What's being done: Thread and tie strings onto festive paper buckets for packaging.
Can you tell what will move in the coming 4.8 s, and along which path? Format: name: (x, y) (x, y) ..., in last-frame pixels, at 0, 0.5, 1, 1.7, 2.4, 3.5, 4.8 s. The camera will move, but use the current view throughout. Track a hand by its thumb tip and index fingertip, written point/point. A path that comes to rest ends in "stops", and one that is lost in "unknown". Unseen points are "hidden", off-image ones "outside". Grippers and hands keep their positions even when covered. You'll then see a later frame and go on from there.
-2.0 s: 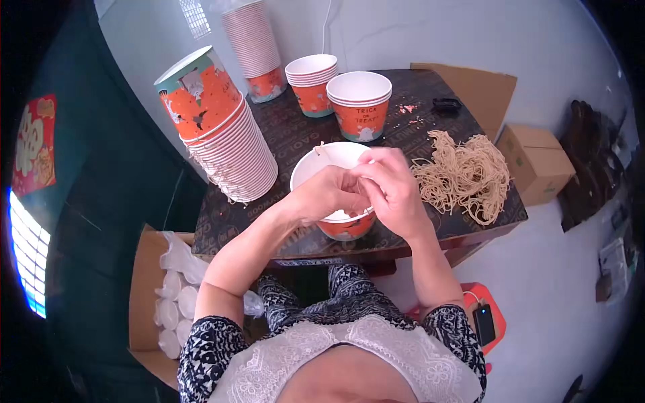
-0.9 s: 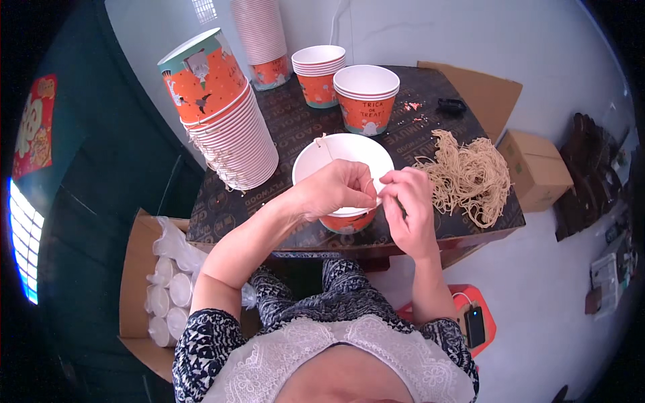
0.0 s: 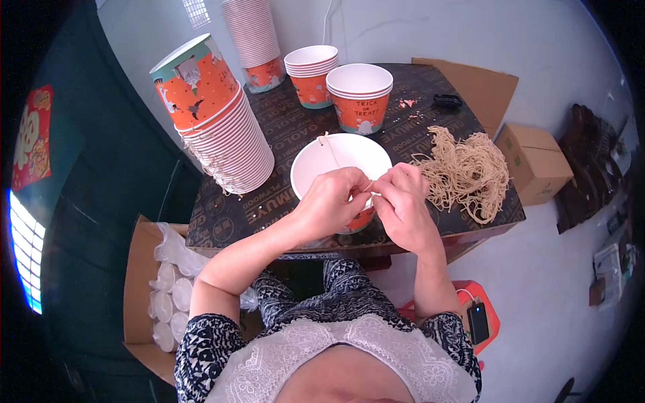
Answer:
orange Halloween paper bucket: (341, 181) (340, 179) (341, 178) (343, 181) (341, 183) (341, 186) (283, 202)
piece of tan twine: (336, 161) (331, 158) (358, 190) (361, 196) (353, 174) (354, 176) (317, 190)
left hand: (363, 197)/(360, 192) (367, 192)/(364, 192) (357, 182)/(353, 184) (360, 192)/(358, 189) (357, 215)/(357, 213) (356, 215)/(356, 212) (291, 259)/(229, 219)
right hand: (375, 199)/(373, 191) (379, 198)/(383, 196) (379, 210)/(383, 207) (374, 203)/(376, 201) (374, 207)/(378, 203) (373, 213)/(374, 214) (306, 264)/(317, 251)

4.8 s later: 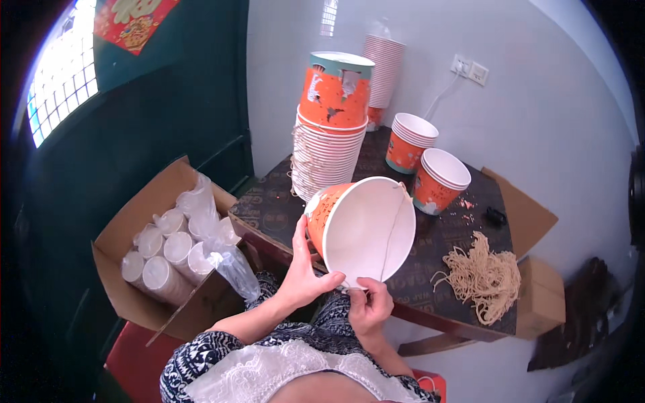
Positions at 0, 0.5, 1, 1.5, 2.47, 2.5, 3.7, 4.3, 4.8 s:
orange Halloween paper bucket: (359, 228) (229, 87) (346, 44) (339, 85) stops
left hand: (345, 275)/(300, 214) (246, 122)/(197, 71) (327, 75)/(356, 16) (338, 164)/(364, 134) (376, 286)/(378, 262) (377, 286)/(379, 262) (374, 288)/(377, 261) (396, 245)/(392, 236) (410, 221)/(405, 225)
right hand: (348, 287)/(360, 281) (403, 277)/(401, 271) (402, 277)/(399, 272) (398, 274)/(395, 272) (405, 267)/(401, 266) (406, 267)/(401, 266) (400, 268)/(398, 266) (412, 249)/(410, 247) (439, 189)/(439, 178)

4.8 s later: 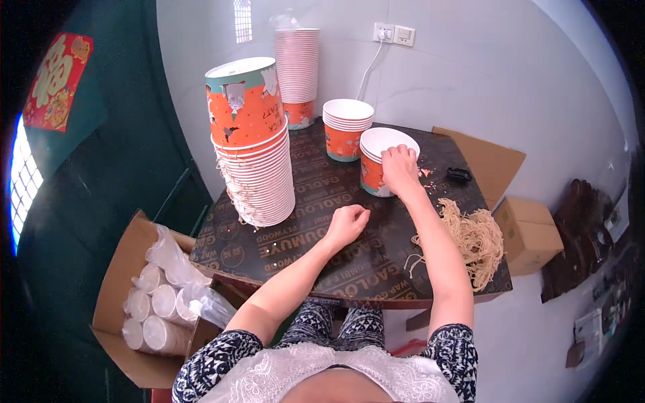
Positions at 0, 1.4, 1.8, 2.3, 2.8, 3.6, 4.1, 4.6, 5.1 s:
orange Halloween paper bucket: (388, 156) (386, 141) (402, 188) (360, 228) (354, 229) (375, 272) (376, 264) (382, 222) (385, 213)
short stack of orange paper buckets: (385, 166) (373, 199) (370, 166) stops
left hand: (366, 211)/(363, 216) (366, 207)/(358, 190) (327, 166)/(334, 150) (327, 188)/(336, 184) (338, 241)/(343, 235) (346, 231)/(354, 235) (353, 233)/(361, 232) (376, 246)/(372, 238) (371, 245)/(368, 237)
right hand: (389, 168)/(385, 157) (416, 131)/(416, 139) (412, 212)/(414, 211) (344, 259)/(343, 248) (412, 239)/(409, 225) (433, 232)/(419, 222) (404, 256)/(401, 249) (393, 245)/(396, 239) (380, 251)/(382, 241)

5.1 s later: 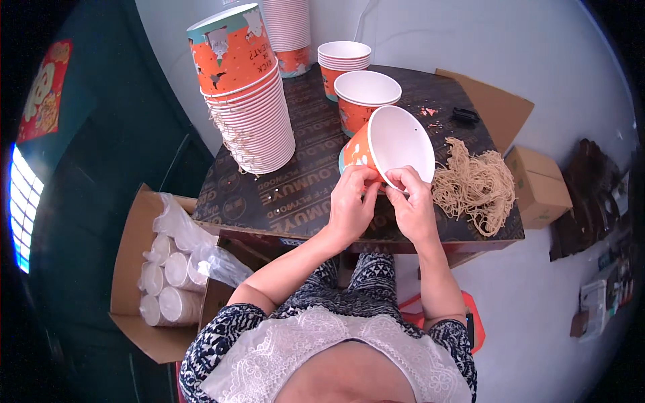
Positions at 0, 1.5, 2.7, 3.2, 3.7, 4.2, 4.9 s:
orange Halloween paper bucket: (388, 149) (364, 160) (392, 150) (350, 164) stops
piece of tan twine: hidden hidden hidden (420, 198) (414, 192) (428, 207) (426, 212)
left hand: (376, 184)/(371, 175) (270, 177)/(267, 179) (275, 178)/(263, 150) (337, 199)/(344, 165) (327, 189)/(330, 162) (370, 211)/(361, 217) (310, 177)/(321, 153)
right hand: (386, 190)/(386, 180) (356, 189)/(353, 177) (390, 194)/(384, 187) (428, 189)/(426, 184) (409, 187)/(411, 186) (373, 212)/(382, 210) (377, 217)/(380, 221)

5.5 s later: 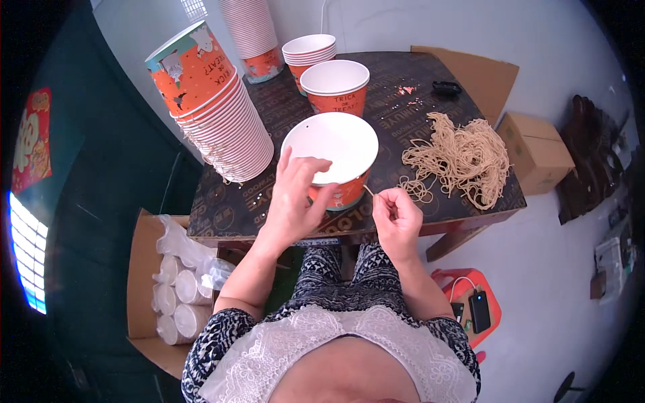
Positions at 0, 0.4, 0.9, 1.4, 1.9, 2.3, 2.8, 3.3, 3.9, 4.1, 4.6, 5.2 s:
left hand: (330, 187)/(328, 168) (314, 180)/(314, 170) (320, 163)/(324, 151) (352, 180)/(362, 177) (352, 178)/(352, 179) (336, 165)/(332, 167) (354, 201)/(351, 218) (345, 215)/(340, 209) (330, 214)/(330, 207) (326, 167)/(331, 156) (356, 187)/(358, 187) (353, 165)/(351, 169)

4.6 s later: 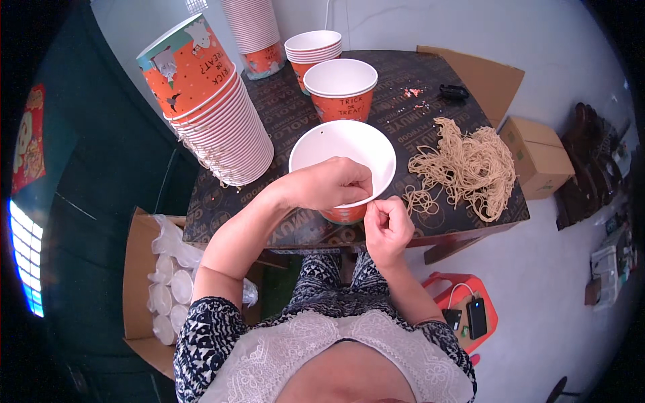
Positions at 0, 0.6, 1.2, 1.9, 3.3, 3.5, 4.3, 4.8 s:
left hand: (362, 198)/(363, 198) (359, 174)/(356, 178) (366, 170)/(371, 172) (376, 163)/(372, 173) (393, 171)/(385, 181) (394, 162)/(386, 177) (385, 169)/(384, 162) (387, 165)/(381, 163)
right hand: (369, 203)/(375, 210) (382, 199)/(386, 184) (376, 179)/(375, 177) (394, 178)/(399, 174) (401, 168)/(401, 158) (403, 168)/(408, 164) (401, 167)/(396, 159) (395, 169)/(389, 162)

